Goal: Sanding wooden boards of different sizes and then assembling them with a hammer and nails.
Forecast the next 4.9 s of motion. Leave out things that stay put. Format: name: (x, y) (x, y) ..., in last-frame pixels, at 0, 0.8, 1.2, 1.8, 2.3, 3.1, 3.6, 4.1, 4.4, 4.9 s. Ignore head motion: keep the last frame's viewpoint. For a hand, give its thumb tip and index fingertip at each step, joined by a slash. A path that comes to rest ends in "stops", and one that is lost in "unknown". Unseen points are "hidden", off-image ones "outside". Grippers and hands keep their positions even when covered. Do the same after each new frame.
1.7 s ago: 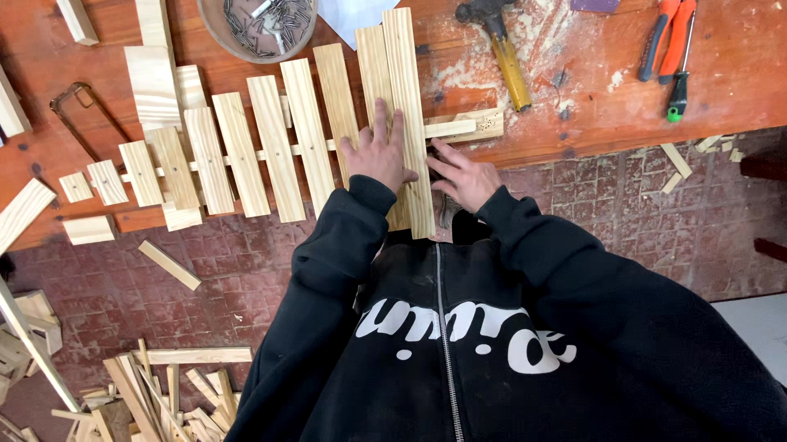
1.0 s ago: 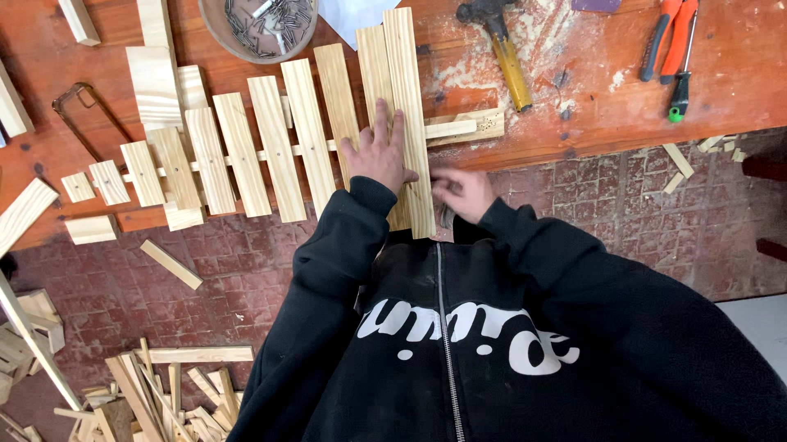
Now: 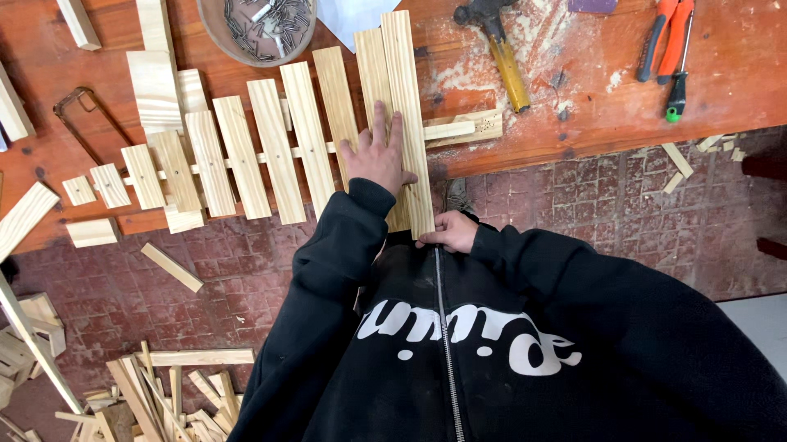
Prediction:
right hand: (419, 238)/(419, 237) (418, 237)/(419, 237) (418, 236)/(420, 237) (418, 235)/(419, 235) (419, 234)/(420, 236) (420, 235)/(421, 233) (423, 198)/(423, 199) stops

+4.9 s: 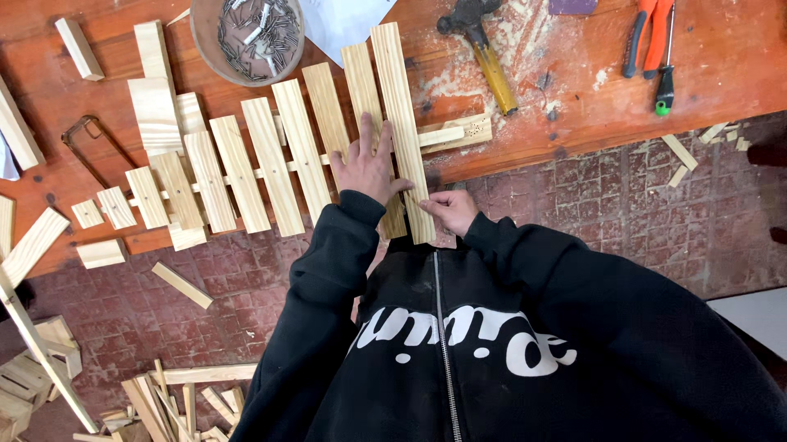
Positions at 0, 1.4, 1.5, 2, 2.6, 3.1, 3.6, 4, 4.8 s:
left hand: (412, 187)/(385, 123) (410, 183)/(387, 126) (410, 179)/(385, 127) (434, 189)/(393, 145) (434, 189)/(393, 144) (429, 183)/(392, 141) (420, 181)/(393, 140) stops

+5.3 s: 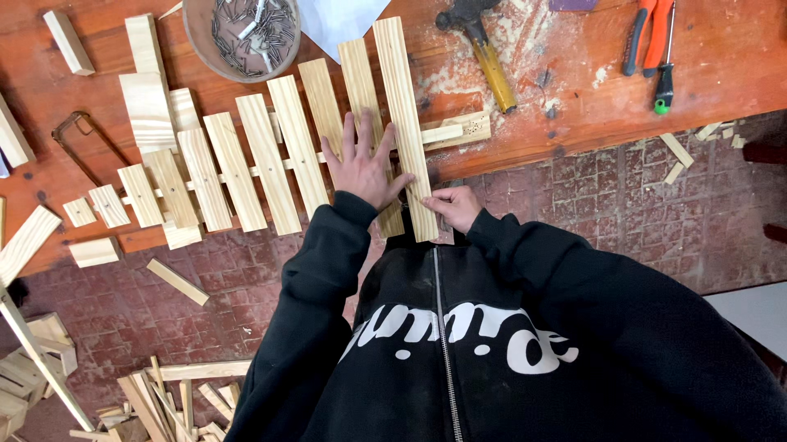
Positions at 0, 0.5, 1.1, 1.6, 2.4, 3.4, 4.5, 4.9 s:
left hand: (416, 175)/(391, 126) (414, 175)/(394, 118) (414, 176)/(394, 119) (413, 177)/(393, 119) (415, 176)/(392, 120) (416, 176)/(393, 119) (434, 183)/(389, 140) (433, 182)/(389, 139)

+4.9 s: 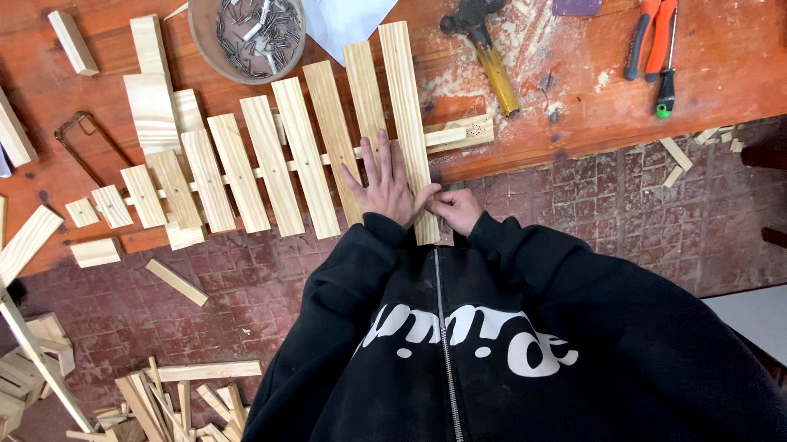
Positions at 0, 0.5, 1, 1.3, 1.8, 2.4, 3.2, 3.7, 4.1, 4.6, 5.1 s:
left hand: (438, 184)/(394, 141) (420, 175)/(399, 121) stops
right hand: (429, 206)/(428, 206) (428, 203)/(427, 203) (425, 206)/(427, 207) (426, 204)/(427, 203) (427, 206)/(429, 207) (480, 208)/(467, 200) (447, 216)/(442, 209) (434, 241)/(433, 224) (432, 241)/(431, 231) stops

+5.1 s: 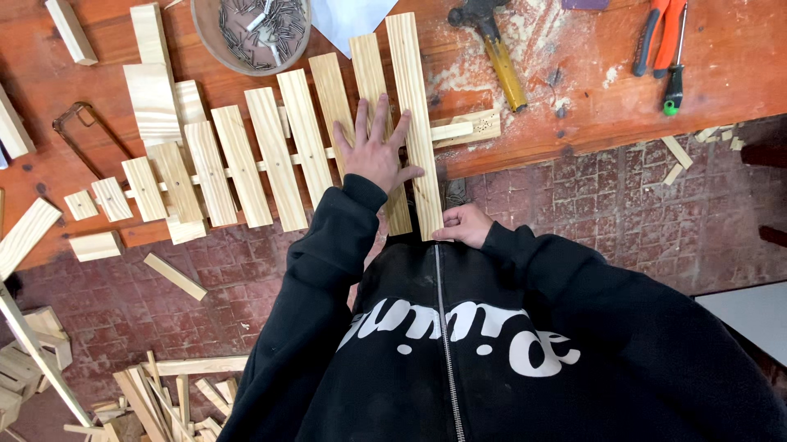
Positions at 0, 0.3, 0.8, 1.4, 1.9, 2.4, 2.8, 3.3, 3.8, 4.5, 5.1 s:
right hand: (431, 237)/(431, 227) (435, 235)/(434, 224) (435, 235)/(433, 226) (435, 235)/(432, 227) (435, 235)/(433, 225) (434, 236)/(432, 226) (434, 236)/(433, 227) (448, 211)/(445, 209) (439, 225)/(441, 221) stops

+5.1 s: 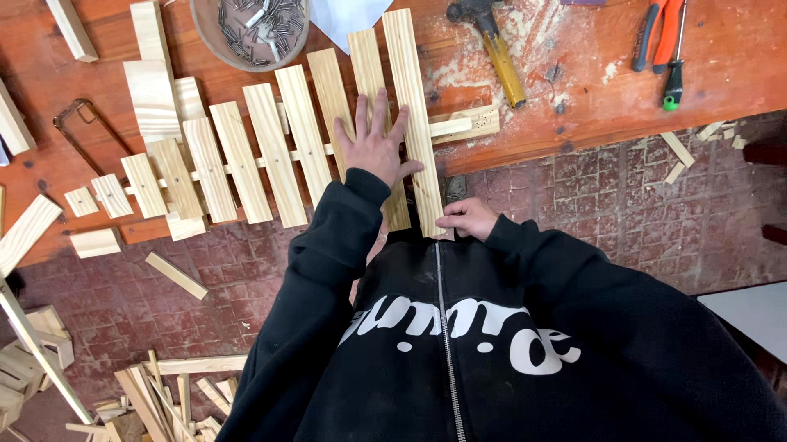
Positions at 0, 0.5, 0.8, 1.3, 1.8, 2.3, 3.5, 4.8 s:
longest pale wooden slat: (416, 123) (415, 124) (416, 124) (416, 123) (415, 136) stops
right hand: (437, 221)/(441, 221) (438, 222)/(441, 223) (438, 222)/(440, 223) (438, 221)/(439, 220) (436, 229)/(442, 228) (437, 228)/(443, 230) outside/(372, 28) outside/(369, 27)

